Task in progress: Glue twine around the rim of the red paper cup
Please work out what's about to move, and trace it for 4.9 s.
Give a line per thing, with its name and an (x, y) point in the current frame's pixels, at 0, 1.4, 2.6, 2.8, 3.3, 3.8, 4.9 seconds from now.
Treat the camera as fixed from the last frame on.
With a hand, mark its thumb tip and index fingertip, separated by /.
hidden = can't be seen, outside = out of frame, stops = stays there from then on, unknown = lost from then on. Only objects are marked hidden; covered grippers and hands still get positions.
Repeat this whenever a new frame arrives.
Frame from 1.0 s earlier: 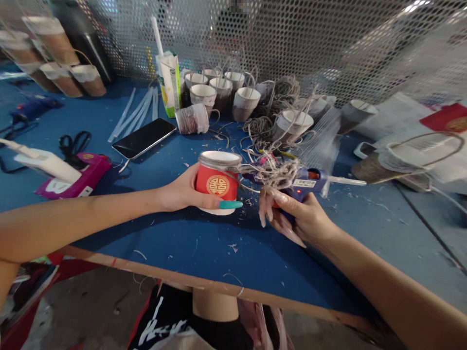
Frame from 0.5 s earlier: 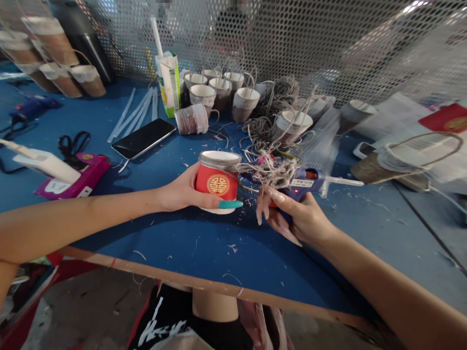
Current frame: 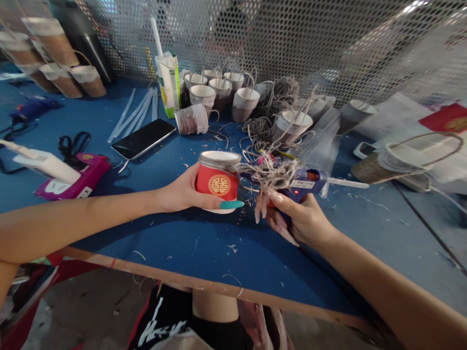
blue hot glue gun with twine scraps on its nozzle: (297, 183) (297, 182) (295, 181) (292, 180) (290, 178) (289, 180) (329, 185)
left hand: (227, 205)/(229, 176) (219, 200)/(230, 178) (209, 199)/(227, 179) (207, 201)/(229, 186) (195, 199)/(231, 184) (200, 204)/(221, 195) (226, 197)/(225, 169)
right hand: (269, 191)/(263, 213) (271, 188)/(265, 212) (273, 184)/(266, 211) (273, 182)/(268, 209) (280, 181)/(267, 207) (279, 186)/(271, 211) (288, 186)/(284, 207)

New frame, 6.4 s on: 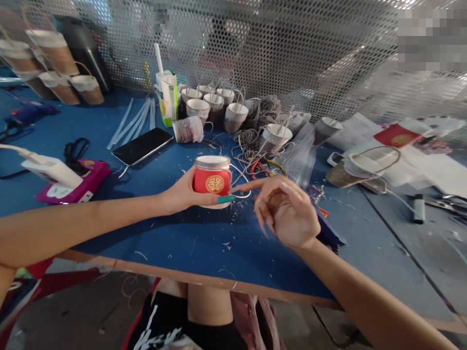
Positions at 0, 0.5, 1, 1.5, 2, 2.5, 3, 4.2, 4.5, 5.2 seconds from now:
blue hot glue gun with twine scraps on its nozzle: (323, 227) (323, 227) (323, 227) (323, 227) (323, 227) (323, 227) (309, 209) (288, 188) stops
left hand: (220, 201)/(220, 172) (215, 201)/(221, 176) (213, 203)/(225, 178) (211, 201)/(229, 172) (211, 200)/(224, 176) (212, 195)/(224, 173) (212, 194)/(224, 172) (219, 197)/(224, 177) stops
right hand: (282, 179)/(264, 199) (291, 176)/(275, 196) (298, 195)/(269, 199) (290, 176)/(274, 194) (280, 191)/(258, 202) (305, 183)/(296, 195) (306, 219)/(315, 207) (254, 191)/(262, 211) (253, 192)/(266, 216) (244, 194)/(264, 216)

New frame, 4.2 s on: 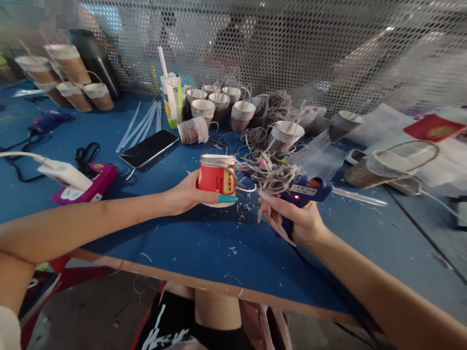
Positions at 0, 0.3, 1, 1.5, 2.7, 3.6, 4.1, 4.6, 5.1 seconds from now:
blue hot glue gun with twine scraps on its nozzle: (299, 191) (299, 192) (301, 193) (300, 193) (302, 191) (344, 241) stops
strand of twine: (230, 164) (231, 166) (231, 167) (230, 165) (228, 164) (229, 161) (232, 166) (232, 174) (233, 177)
left hand: (223, 200)/(229, 179) (224, 204)/(230, 180) (222, 203)/(227, 176) (219, 202)/(229, 178) (211, 201)/(226, 181) (226, 196)/(228, 169) (226, 202)/(222, 170) (230, 202)/(217, 171) (230, 202)/(215, 173)
right hand: (261, 193)/(270, 215) (259, 195)/(275, 220) (250, 197)/(272, 220) (251, 197)/(277, 221) (250, 195)/(274, 219) (268, 204)/(272, 188) (261, 198)/(258, 201) (248, 221)/(241, 215) (236, 226)/(233, 218)

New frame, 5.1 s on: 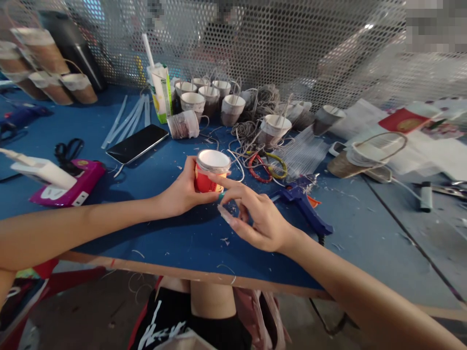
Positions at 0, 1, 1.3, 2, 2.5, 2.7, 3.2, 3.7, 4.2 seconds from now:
red paper cup: (212, 174) (208, 178) (213, 179) (210, 180) (208, 171) (208, 169) (208, 168) (206, 167) (210, 168)
strand of twine: (225, 170) (222, 167) (226, 167) (224, 162) (221, 156) stops
left hand: (222, 194)/(206, 166) (214, 201)/(221, 175) (214, 200)/(221, 174) (208, 198)/(223, 175) (211, 190)/(218, 166) (213, 185)/(218, 165) (212, 181)/(217, 167) (211, 183)/(215, 163) (209, 187)/(219, 160)
right hand: (228, 217)/(225, 209) (291, 172)/(274, 197) (260, 194)/(249, 209) (290, 175)/(270, 198) (291, 155)/(273, 191) (287, 156)/(281, 195) (288, 159)/(283, 198) (247, 184)/(257, 188) (299, 207)/(308, 199)

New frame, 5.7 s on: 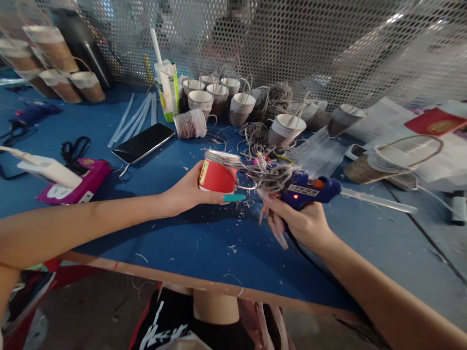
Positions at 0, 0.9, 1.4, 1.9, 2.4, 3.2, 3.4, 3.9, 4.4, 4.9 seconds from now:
red paper cup: (219, 176) (216, 173) (215, 172) (213, 170) (213, 167) (217, 172) (216, 172) (216, 173) stops
blue hot glue gun with twine scraps on its nozzle: (303, 191) (307, 189) (307, 186) (304, 184) (299, 193) (329, 232) stops
strand of twine: (232, 165) (229, 160) (229, 158) (228, 156) (227, 154) (231, 160) stops
left hand: (233, 200)/(222, 169) (227, 195)/(221, 168) (223, 195)/(224, 167) (216, 188)/(221, 163) (223, 188)/(217, 161) (226, 198)/(214, 164) (226, 197)/(214, 163) (226, 199)/(215, 166) (224, 201)/(225, 171) (219, 201)/(227, 173)
right hand: (259, 193)/(281, 230) (263, 190)/(283, 228) (263, 191)/(283, 225) (264, 186)/(280, 212) (292, 200)/(310, 188) (283, 165)/(274, 187) (300, 161)/(291, 188) (290, 179)/(272, 194) (277, 194)/(263, 203) (300, 171)/(286, 189)

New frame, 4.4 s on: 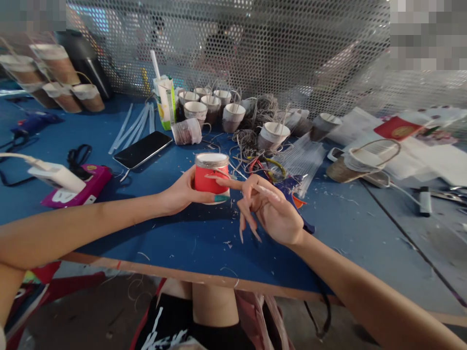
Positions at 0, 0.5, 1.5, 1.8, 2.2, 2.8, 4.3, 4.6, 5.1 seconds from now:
red paper cup: (212, 178) (212, 178) (213, 175) (209, 173) (209, 170) (208, 168) (212, 174) stops
blue hot glue gun with twine scraps on its nozzle: (303, 220) (303, 220) (303, 220) (303, 220) (287, 200) (320, 150) (288, 182) (287, 183) (284, 180)
strand of twine: (223, 164) (224, 164) (225, 160) (222, 158) (221, 156) (220, 155) (223, 161) stops
left hand: (219, 199)/(220, 173) (215, 200)/(221, 174) (215, 195)/(222, 171) (221, 196)/(223, 168) (220, 191)/(221, 168) (214, 188)/(219, 165) (218, 195)/(220, 171) (216, 196)/(219, 174) (213, 196)/(218, 172)
right hand: (262, 190)/(252, 199) (281, 170)/(272, 186) (263, 184)/(253, 197) (273, 177)/(286, 175) (282, 215)/(295, 197) (296, 151)/(281, 168) (247, 191)/(273, 216) (247, 188)/(272, 214) (246, 185)/(266, 204)

